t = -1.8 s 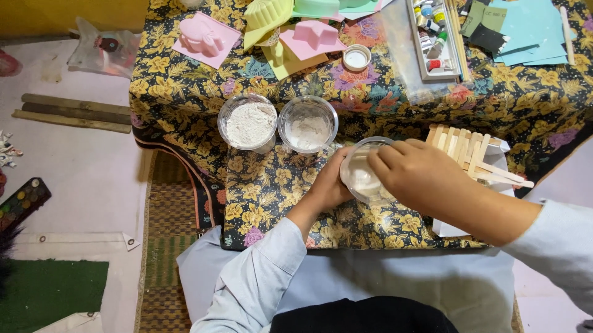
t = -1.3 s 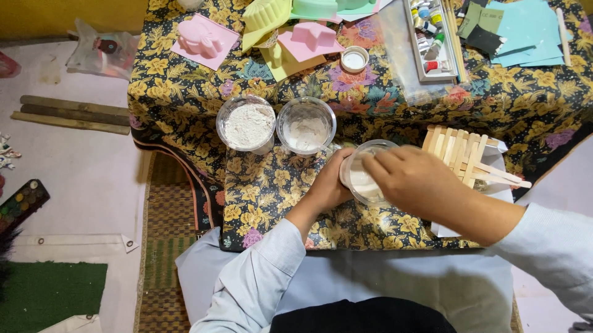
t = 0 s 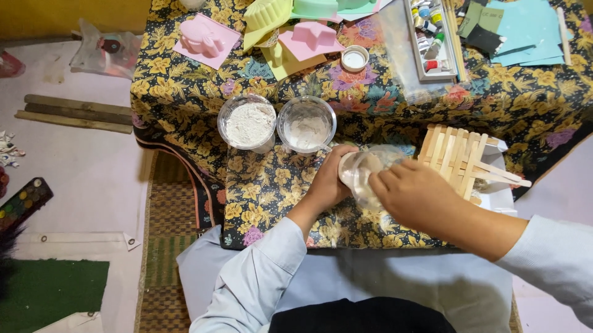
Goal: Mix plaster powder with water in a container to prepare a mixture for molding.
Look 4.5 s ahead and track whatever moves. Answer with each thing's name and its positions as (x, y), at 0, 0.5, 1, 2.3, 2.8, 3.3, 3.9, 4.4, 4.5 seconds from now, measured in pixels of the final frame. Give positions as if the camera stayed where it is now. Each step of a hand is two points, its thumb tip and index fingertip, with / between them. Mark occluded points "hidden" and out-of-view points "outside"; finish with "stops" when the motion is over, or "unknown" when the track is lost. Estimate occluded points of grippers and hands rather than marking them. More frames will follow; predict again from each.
wooden stirring stick: hidden (365, 161) hidden hidden hidden (359, 176) (362, 161) (361, 180) (361, 183)
right hand: (383, 185)/(378, 177) (383, 175)/(379, 168) (377, 176)/(370, 169) (358, 169)/(357, 167) (378, 180)/(376, 182) (378, 172)/(377, 171) (382, 174)/(379, 173) (381, 177)/(377, 177) (377, 178)/(372, 179)

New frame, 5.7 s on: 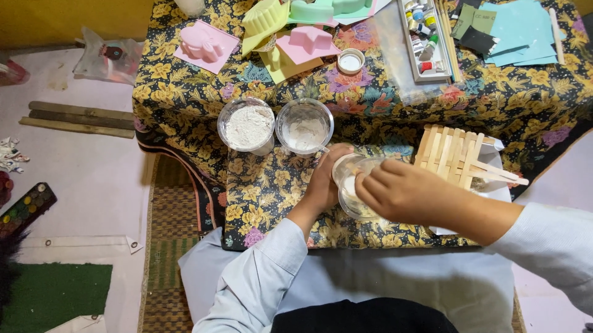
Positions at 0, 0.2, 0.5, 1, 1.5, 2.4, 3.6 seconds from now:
clear plastic cup of wet plaster mixture: (361, 185) (358, 183) (359, 185) (356, 185) (357, 184) (358, 181) (365, 168)
wooden stirring stick: (356, 171) (355, 170) (360, 175) (345, 171) (349, 185) (357, 170) (383, 172)
right hand: (374, 186)/(368, 186) (370, 185)/(362, 178) (373, 194)/(369, 188) (354, 180)/(355, 181) (363, 196)/(359, 191) (371, 185)/(367, 183) (416, 178)/(421, 181)

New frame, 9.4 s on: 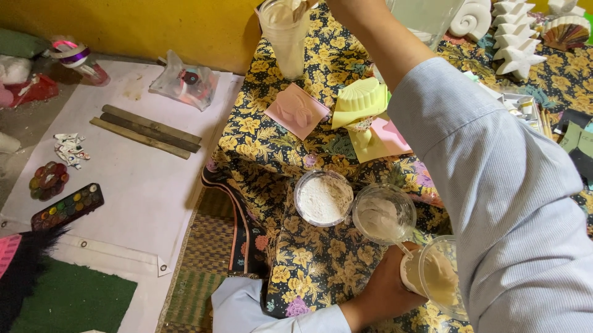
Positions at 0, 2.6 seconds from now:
wooden stirring stick: (302, 9) (321, 15)
left hand: (434, 294)/(421, 253) (423, 283)/(407, 257)
right hand: (345, 21)/(334, 7) outside

